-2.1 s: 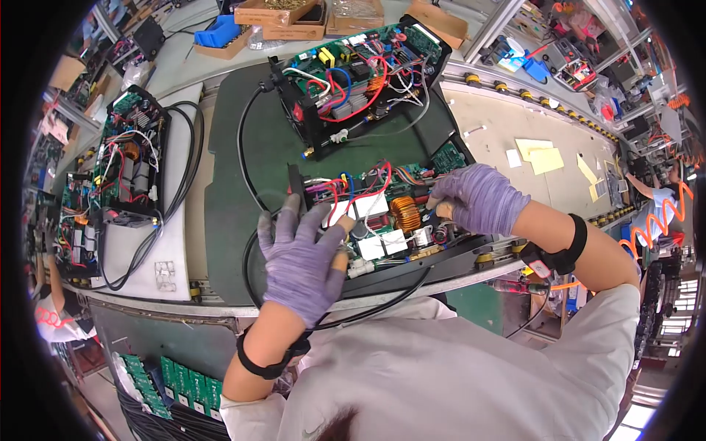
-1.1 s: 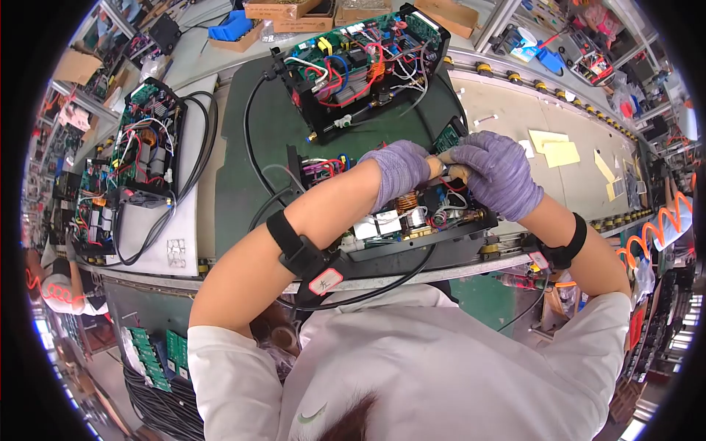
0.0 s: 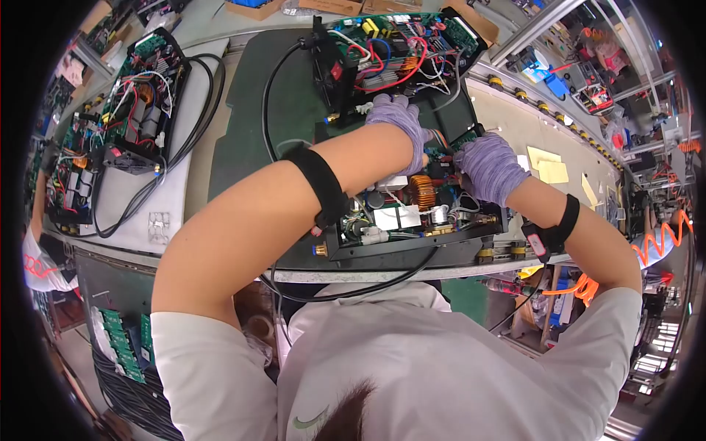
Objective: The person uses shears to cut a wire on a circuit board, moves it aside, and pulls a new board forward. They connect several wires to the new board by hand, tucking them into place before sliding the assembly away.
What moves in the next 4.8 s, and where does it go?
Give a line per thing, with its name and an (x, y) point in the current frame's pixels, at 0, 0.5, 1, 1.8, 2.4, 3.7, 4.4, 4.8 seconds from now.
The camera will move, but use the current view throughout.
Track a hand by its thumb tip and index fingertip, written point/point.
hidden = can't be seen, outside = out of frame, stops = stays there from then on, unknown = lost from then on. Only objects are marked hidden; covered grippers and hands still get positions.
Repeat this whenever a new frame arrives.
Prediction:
left hand: (418, 158)/(425, 132) (370, 197)/(372, 164) unknown
right hand: (468, 180)/(469, 168) (456, 167)/(453, 161) (455, 168)/(455, 159) (455, 166)/(454, 159) (455, 170)/(451, 161) (451, 165)/(445, 156) (443, 182)/(440, 165) (445, 177)/(445, 163)

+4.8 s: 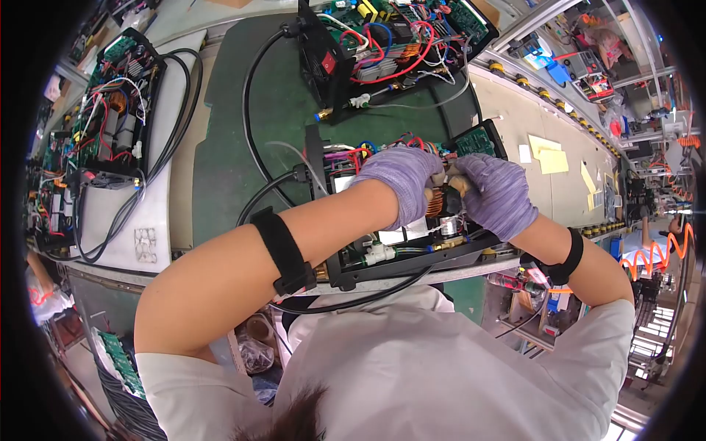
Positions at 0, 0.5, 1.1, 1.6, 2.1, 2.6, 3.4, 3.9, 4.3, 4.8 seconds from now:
left hand: (431, 197)/(432, 180) (419, 176)/(425, 132) (413, 189)/(410, 133) (412, 189)/(409, 136) (412, 188)/(408, 138) (413, 183)/(408, 129) (401, 268)/(388, 206) (398, 255)/(390, 208) (396, 257)/(388, 209) (482, 301)/(477, 262)
right hand: (455, 183)/(455, 167) (465, 170)/(458, 156) (459, 163)/(461, 155) (458, 172)/(459, 159) (461, 175)/(457, 167) (493, 166)/(482, 145) (507, 193)/(508, 191) (493, 234)/(501, 228) (501, 229)/(508, 224) (512, 292)/(519, 276)

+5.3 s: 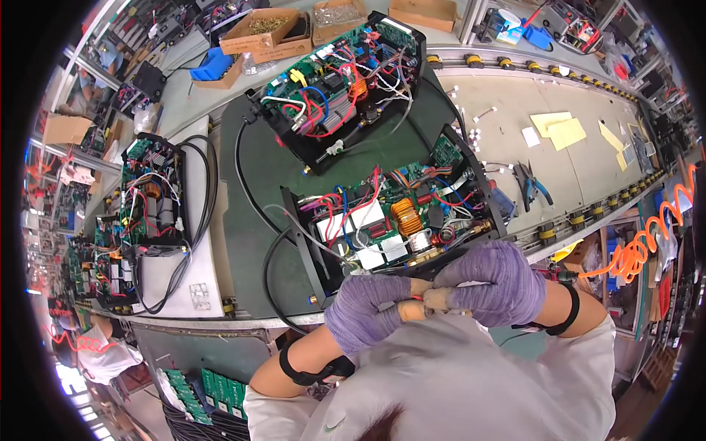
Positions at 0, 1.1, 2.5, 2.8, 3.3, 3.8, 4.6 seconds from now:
short red jumper wire with connectors: (418, 297) (417, 261) hidden hidden hidden hidden hidden
left hand: (428, 316)/(426, 287) (410, 268)/(402, 255) (363, 227)/(366, 194) (359, 274)/(358, 231) (358, 278)/(359, 241) (362, 282)/(362, 236) (321, 234)/(299, 203)
right hand: (448, 311)/(432, 300) (434, 276)/(423, 252) (436, 180)/(434, 170) (434, 181)/(433, 171) (431, 180)/(429, 176) (436, 188)/(430, 177) (458, 166)/(466, 169)

